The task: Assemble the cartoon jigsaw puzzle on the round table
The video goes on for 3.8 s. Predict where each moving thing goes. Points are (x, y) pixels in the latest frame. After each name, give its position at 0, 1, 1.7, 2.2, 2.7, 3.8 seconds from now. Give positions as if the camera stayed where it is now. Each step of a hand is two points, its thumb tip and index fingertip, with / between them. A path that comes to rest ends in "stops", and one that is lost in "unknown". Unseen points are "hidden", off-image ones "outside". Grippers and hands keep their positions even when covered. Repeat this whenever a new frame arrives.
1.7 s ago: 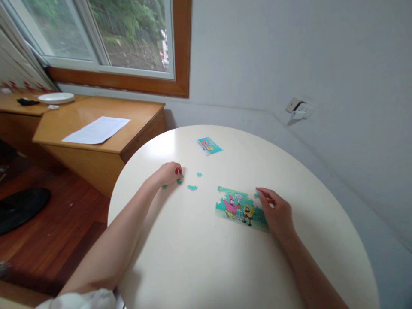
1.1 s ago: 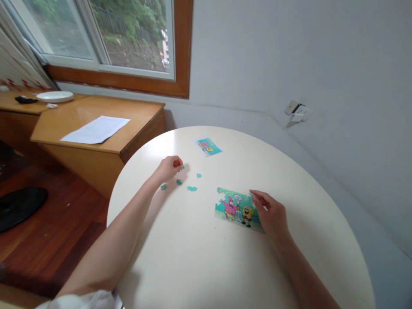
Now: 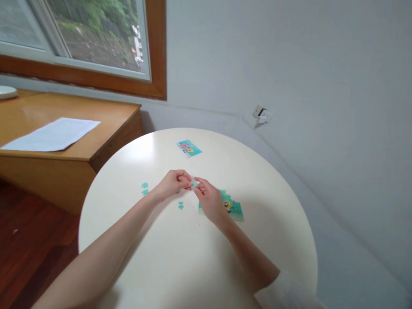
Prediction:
teal jigsaw piece: (194, 184) (234, 196) (233, 197) stops
left hand: (196, 184)/(190, 182) (205, 194)/(198, 193) (202, 207)/(206, 202) (201, 206)/(205, 202) (196, 191)/(197, 193) (150, 176)/(149, 177)
right hand: (195, 188)/(192, 181) (234, 196)/(234, 198) (233, 198)/(231, 199) (233, 198)/(233, 198) (244, 190)/(246, 192) (245, 196)/(248, 202)

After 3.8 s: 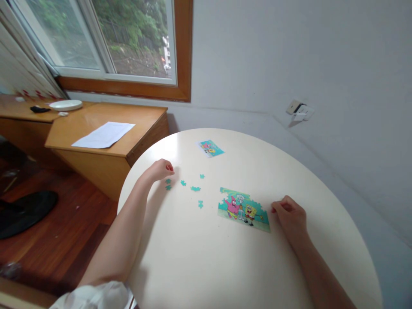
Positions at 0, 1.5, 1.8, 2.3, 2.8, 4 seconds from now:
teal jigsaw piece: (168, 180) (172, 178) (188, 173) (220, 188) (234, 203) (255, 198)
left hand: (173, 174)/(172, 174) (171, 181)/(170, 177) (189, 175)/(185, 173) (220, 189)/(215, 187) (236, 205)/(230, 200) (228, 213)/(235, 207)
right hand: (272, 203)/(277, 210) (267, 197)/(279, 211) (269, 197)/(280, 211) (264, 197)/(265, 205) (236, 206)/(232, 204) (255, 196)/(251, 196)

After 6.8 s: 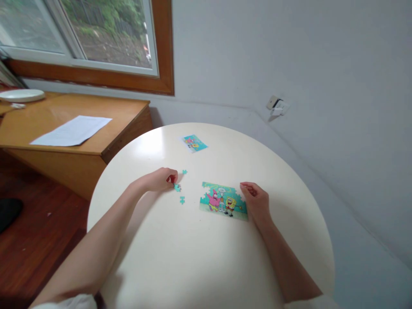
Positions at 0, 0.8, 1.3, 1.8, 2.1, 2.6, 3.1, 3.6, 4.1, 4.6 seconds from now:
teal jigsaw piece: (176, 186) (208, 194) (208, 193) (206, 185) (209, 189) stops
left hand: (170, 186)/(173, 186) (206, 199)/(204, 198) (212, 200)/(206, 192) (204, 186)/(206, 189) (205, 186)/(209, 190) (205, 187)/(210, 190) (208, 191)/(209, 187) (182, 172)/(181, 176) (150, 178)/(150, 181) (180, 202)/(180, 196)
right hand: (241, 185)/(240, 185) (218, 198)/(209, 191) (213, 201)/(207, 198) (217, 198)/(212, 193) (218, 198)/(212, 193) (218, 199)/(212, 194) (218, 199)/(212, 194) (221, 196)/(220, 199) (227, 199)/(230, 207) (231, 199)/(233, 206)

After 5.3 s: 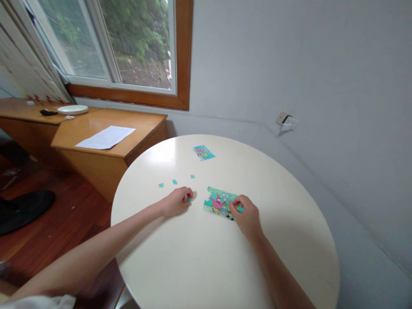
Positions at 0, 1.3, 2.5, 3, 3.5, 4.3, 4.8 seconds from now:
teal jigsaw piece: (190, 200) (232, 196) (242, 197) (241, 197) stops
left hand: (189, 203)/(191, 201) (229, 198)/(227, 197) (213, 212)/(221, 210) (213, 212)/(221, 210) (213, 212)/(221, 209) (212, 207)/(219, 207) (174, 177)/(177, 175)
right hand: (233, 201)/(235, 208) (234, 200)/(229, 197) (244, 195)/(241, 196) (241, 196)/(240, 197) (242, 197)/(241, 199) (241, 198)/(245, 198) (260, 198)/(259, 187)

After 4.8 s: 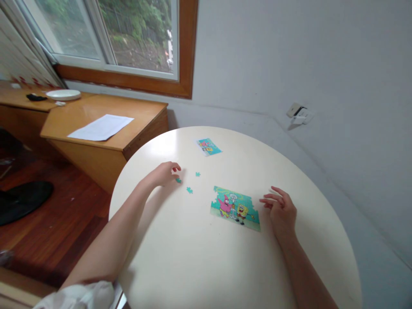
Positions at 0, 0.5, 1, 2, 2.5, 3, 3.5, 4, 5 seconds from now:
teal jigsaw piece: (178, 180) (178, 181) (181, 179) (227, 201) (259, 198) (255, 199) (263, 197) (258, 205) (256, 208)
left hand: (177, 175)/(180, 172) (174, 181)/(178, 180) (180, 180)/(178, 180) (232, 206)/(225, 212) (223, 202)/(221, 209) (222, 204)/(222, 210) (221, 213)/(228, 211) (220, 212)/(226, 212) (220, 217)/(228, 213)
right hand: (272, 200)/(271, 188) (270, 200)/(269, 191) (270, 200)/(266, 193) (230, 203)/(226, 198) (265, 199)/(261, 199) (254, 201)/(251, 197) (266, 196)/(260, 198) (262, 204)/(253, 205) (259, 205)/(256, 200)

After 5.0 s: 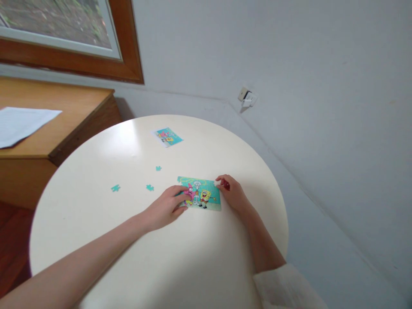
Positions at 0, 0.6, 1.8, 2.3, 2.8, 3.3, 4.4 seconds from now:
teal jigsaw piece: (116, 188) (116, 188) (118, 186) (145, 177) (176, 179) (179, 181) (179, 182)
left hand: (186, 206)/(193, 200) (134, 161)/(134, 167) (116, 192)/(118, 188) (142, 178)/(146, 178) (172, 182)/(173, 183) (176, 182)/(177, 182) (148, 178)/(149, 178)
right hand: (220, 184)/(217, 181) (225, 179)/(229, 183) stops

